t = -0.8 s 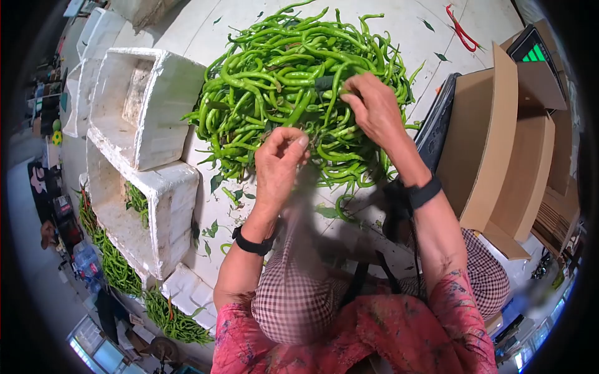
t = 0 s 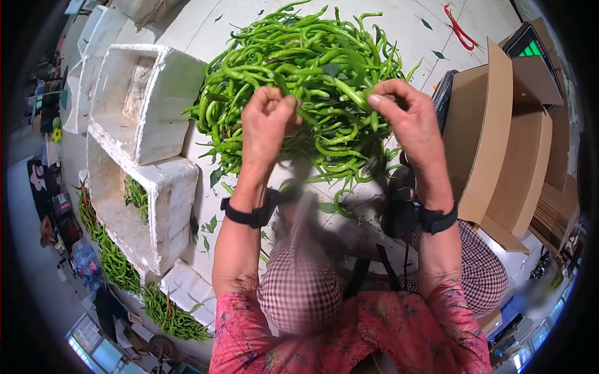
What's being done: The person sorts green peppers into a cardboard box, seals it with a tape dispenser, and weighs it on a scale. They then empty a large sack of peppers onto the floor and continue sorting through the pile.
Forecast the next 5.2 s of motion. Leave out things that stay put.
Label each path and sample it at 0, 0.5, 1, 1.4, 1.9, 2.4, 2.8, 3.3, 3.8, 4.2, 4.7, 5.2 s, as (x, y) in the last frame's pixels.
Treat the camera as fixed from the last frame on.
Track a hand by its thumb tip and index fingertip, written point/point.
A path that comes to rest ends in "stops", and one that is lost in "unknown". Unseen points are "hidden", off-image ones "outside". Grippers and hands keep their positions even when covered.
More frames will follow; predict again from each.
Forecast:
short green pepper: (283, 87) (336, 136) (110, 205) hidden hidden hidden hidden hidden hidden hidden hidden hidden
thick long green pepper: (293, 105) (293, 105) (293, 105) (293, 105) (186, 69) (318, 122) (201, 123) hidden hidden hidden hidden hidden
thin curly green pepper: hidden hidden hidden hidden hidden hidden hidden hidden (214, 78) (162, 93) hidden hidden
left hand: (299, 100)/(294, 98) (337, 140)/(340, 132) (126, 198)/(129, 178) (253, 147)/(251, 133) (243, 95)/(248, 92) (312, 150)/(306, 132) (218, 163)/(218, 152) (158, 127)/(153, 112) (213, 69)/(215, 59) (156, 88)/(155, 78) (123, 140)/(111, 128) (293, 43)/(290, 40)
right hand: (371, 102)/(373, 99) (364, 127)/(357, 130) (335, 105)/(331, 106) (350, 72)/(351, 75) (357, 91)/(357, 88) (327, 146)/(334, 138) (333, 116)/(336, 106) (289, 96)/(284, 71) (297, 109)/(291, 83) (299, 113)/(292, 87) (301, 120)/(294, 96) (302, 124)/(295, 97)

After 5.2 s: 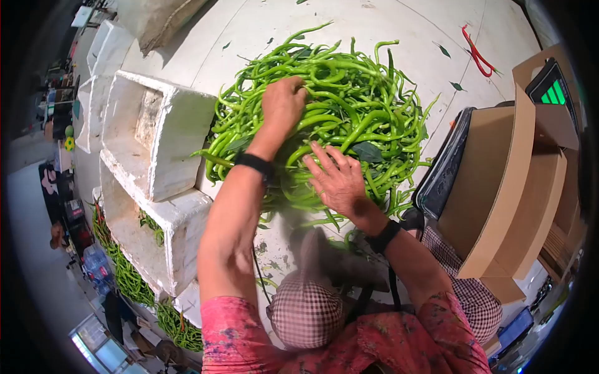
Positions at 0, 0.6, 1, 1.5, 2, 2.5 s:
long curved green pepper: hidden (275, 192) (295, 202) (291, 200) stops
dark green leaf: (367, 151) (367, 151) (367, 151) (344, 167) (377, 157) (271, 247)
left hand: (305, 91)/(302, 86) (231, 187)/(230, 168) (259, 209)/(259, 198) (148, 224)/(135, 214) (215, 146)/(214, 138) (280, 252)/(279, 242)
right hand: (314, 181)/(308, 157) (317, 180)/(311, 157) (316, 216)/(315, 199) (354, 162)/(361, 143) (387, 155)/(384, 147) (286, 244)/(281, 224)

